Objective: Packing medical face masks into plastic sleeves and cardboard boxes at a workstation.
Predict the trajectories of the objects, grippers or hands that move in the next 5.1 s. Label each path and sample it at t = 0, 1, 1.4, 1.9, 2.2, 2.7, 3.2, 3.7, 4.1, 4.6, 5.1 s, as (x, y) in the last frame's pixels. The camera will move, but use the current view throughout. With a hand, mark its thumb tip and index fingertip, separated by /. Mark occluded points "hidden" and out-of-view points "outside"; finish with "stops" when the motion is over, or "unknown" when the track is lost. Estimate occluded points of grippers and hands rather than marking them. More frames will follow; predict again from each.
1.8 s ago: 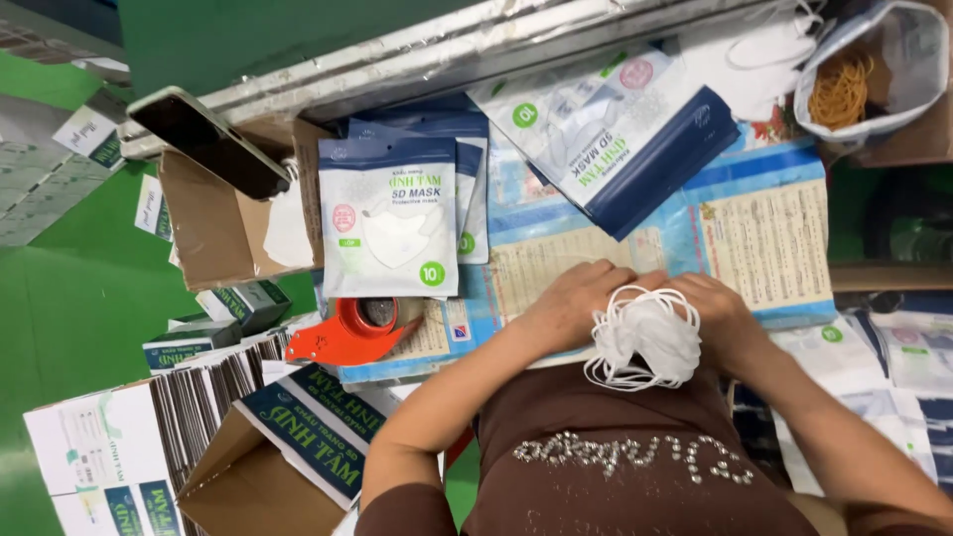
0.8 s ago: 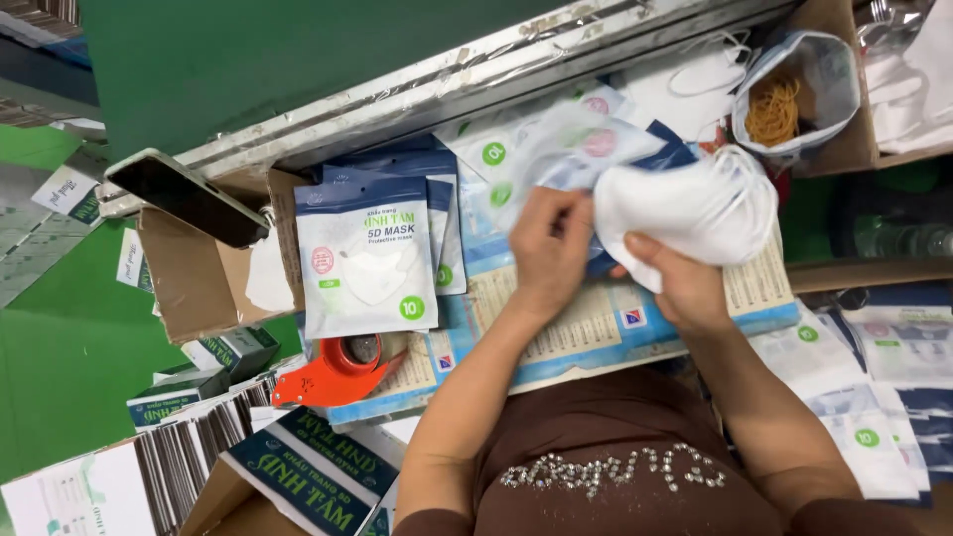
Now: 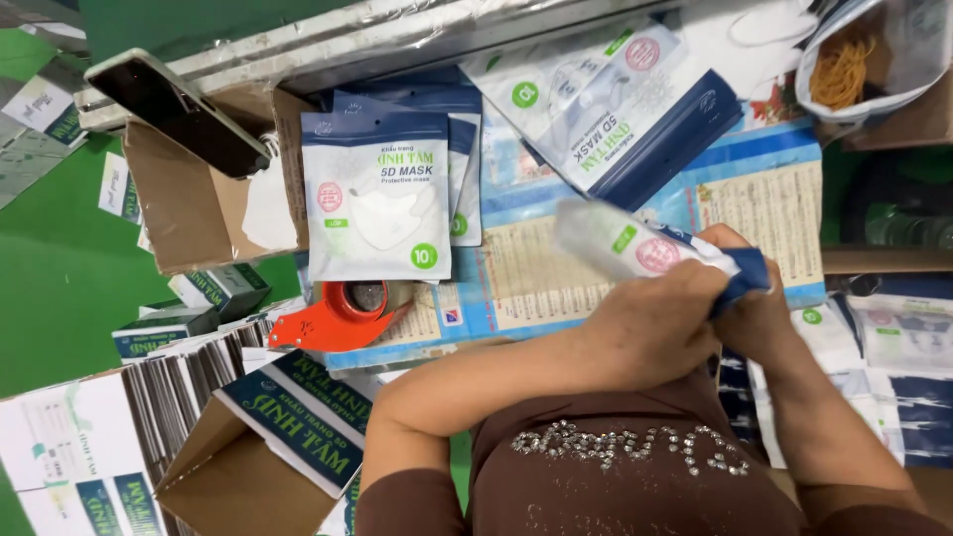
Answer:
stack of filled mask pouches: (386, 191) (386, 191) (386, 191) (386, 191) (386, 191) (386, 191) (386, 191) (456, 218) (513, 214) (655, 325) (539, 283)
white and navy mask pouch: (663, 253) (653, 340) (649, 375) (648, 383) (632, 376) (616, 371) (473, 223) (480, 200) (567, 206) hidden hidden
left hand: (711, 327)/(714, 290) (673, 314)/(671, 304) (692, 360)/(685, 350) (707, 392)/(709, 368) (690, 372)/(685, 356) (651, 364)/(633, 348) (457, 207)/(385, 168) (444, 182)/(418, 174) (538, 264)/(444, 157) (602, 331)/(566, 275) (520, 332)/(537, 283)
right hand: (695, 287)/(698, 266) (681, 325)/(694, 311) (677, 360)/(700, 289) (686, 369)/(695, 346) (686, 370)/(690, 348) (675, 380)/(677, 378) (542, 205)/(537, 205) (473, 206)/(477, 183) (607, 266)/(620, 226) (684, 292)/(678, 283) (590, 404)/(582, 295)

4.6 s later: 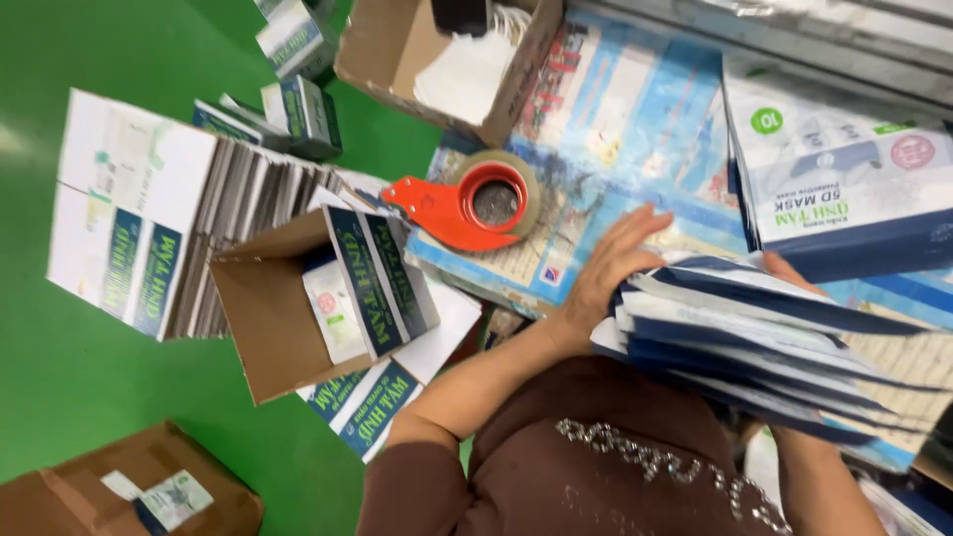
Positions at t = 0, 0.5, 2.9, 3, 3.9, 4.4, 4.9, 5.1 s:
stack of filled mask pouches: (744, 339) (643, 258) (286, 378) stops
stack of white face masks: hidden hidden hidden outside (705, 368) (650, 394) (849, 330) (840, 329)
white and navy mask pouch: (849, 171) (849, 171) (849, 171) (849, 171) (849, 171) (849, 171) (774, 221) (772, 221)
left hand: (662, 318)/(656, 252) (577, 293)/(607, 246) (319, 342)/(284, 341) (387, 318)/(347, 305) (570, 299)/(655, 320) (627, 391)/(648, 372) (762, 257)/(775, 240) (752, 249)/(757, 237)
right hand: (759, 304)/(750, 291) (642, 393)/(679, 283) unknown

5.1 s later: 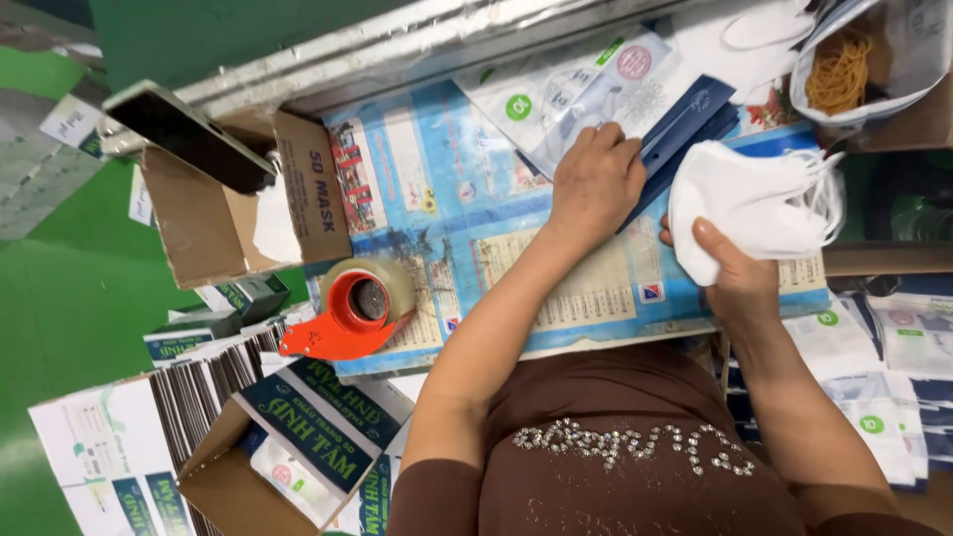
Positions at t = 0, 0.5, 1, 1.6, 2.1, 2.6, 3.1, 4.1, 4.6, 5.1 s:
stack of white face masks: (744, 204) (702, 163) (619, 263) hidden hidden hidden hidden hidden hidden hidden
white and navy mask pouch: (610, 116) (616, 129) (602, 202) (666, 219) (655, 237) (647, 230) (637, 231) (378, 176) stops
left hand: (638, 164)/(637, 152) (616, 162)/(611, 156) (628, 221)/(598, 189) (710, 212)/(710, 130) (698, 222)/(701, 207) (661, 213)/(650, 203) (594, 224)/(579, 191) (535, 183)/(501, 157) (542, 180)/(510, 155) (543, 183)/(512, 161)
right hand: (701, 219)/(689, 196) (662, 192)/(665, 156) (623, 221)/(634, 180) (709, 254)/(702, 237) (673, 218)/(683, 139) (682, 245)/(692, 245) (709, 244)/(708, 242) outside outside outside

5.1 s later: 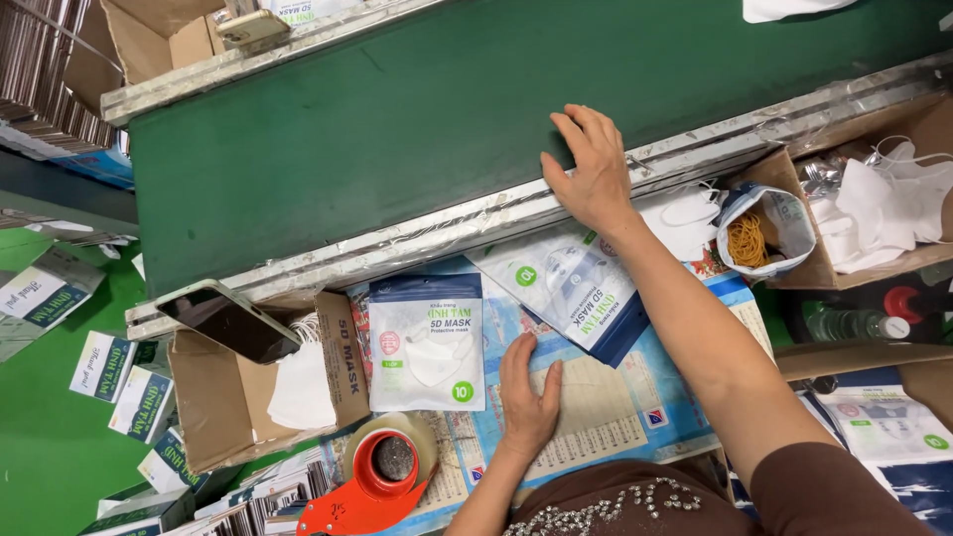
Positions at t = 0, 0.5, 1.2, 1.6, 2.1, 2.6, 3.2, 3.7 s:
stack of white face masks: (789, 9) (789, 9) (631, 114) (625, 430) (673, 480) (667, 517) (775, 408) (739, 394)
white and navy mask pouch: (573, 290) (573, 290) (573, 290) (573, 290) (573, 290) (573, 290) (648, 333) (653, 351)
left hand: (556, 364)/(532, 338) (548, 363)/(526, 337) (554, 378)/(527, 345) (604, 446)/(601, 410) (626, 500)/(637, 437) (646, 497)/(659, 453) (650, 370)/(658, 345) (661, 398)/(659, 385)
right hand: (548, 159)/(556, 117) (561, 143)/(571, 54) (663, 142)/(662, 128) (653, 485)/(659, 400) (681, 498)/(697, 452) (677, 502)/(671, 445) (728, 414)/(725, 392) (680, 413)/(673, 389)

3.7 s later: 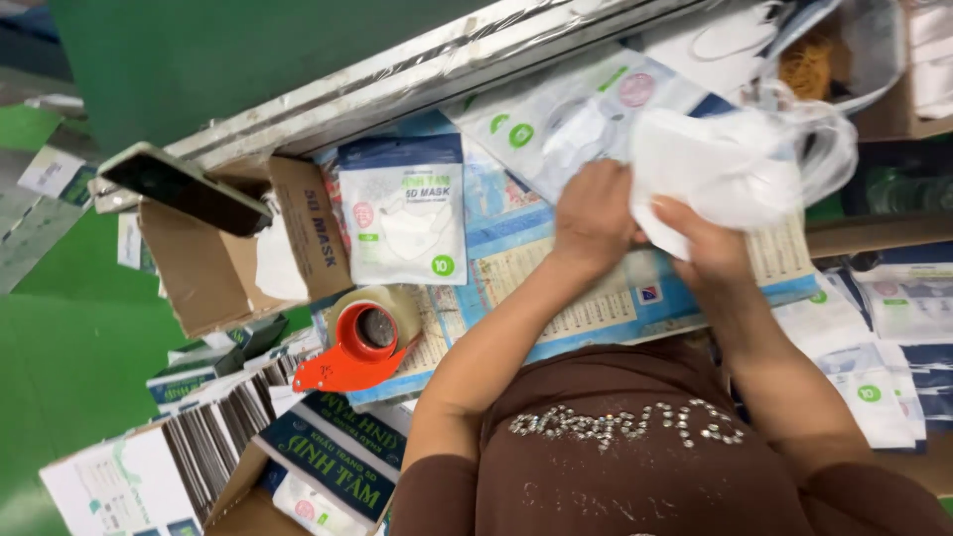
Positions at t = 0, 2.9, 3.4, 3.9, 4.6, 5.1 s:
orange tape dispenser: (359, 344) (359, 344) (359, 344) (359, 344) (334, 455) outside
small printed cardboard mask box: (310, 473) (334, 489) (343, 488) (350, 504) (362, 476) (352, 492)
stack of filled mask pouches: (310, 503) outside hidden hidden hidden hidden
white and navy mask pouch: (603, 131) (598, 154) stops
left hand: (636, 195)/(632, 180) (322, 434)/(316, 424) (406, 478)/(364, 455) (320, 526)/(307, 524) (345, 446)/(338, 465) (303, 502)/(331, 474)

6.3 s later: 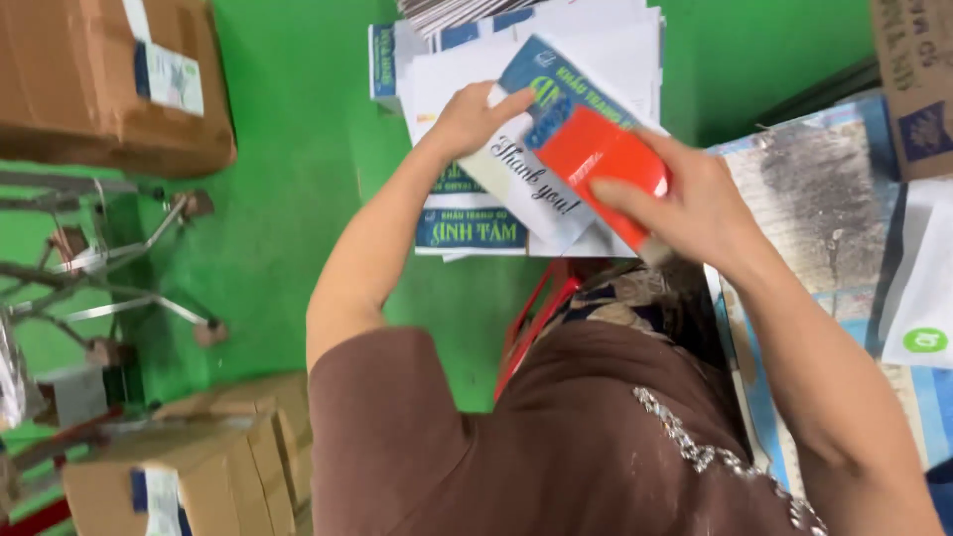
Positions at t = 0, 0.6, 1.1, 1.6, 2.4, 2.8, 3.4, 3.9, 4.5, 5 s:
orange tape dispenser: (599, 167) (647, 209) (875, 160) outside stops
small printed cardboard mask box: (545, 146) (522, 153) (914, 48) hidden hidden hidden hidden hidden hidden hidden
left hand: (526, 118)/(507, 115) (462, 141)/(457, 147) outside outside (948, 445)/outside (938, 438)/outside outside outside outside outside
right hand: (605, 215)/(626, 173) (626, 235)/(666, 198) (797, 240)/(857, 178) outside (931, 475)/outside outside outside outside outside (942, 488)/(942, 497)

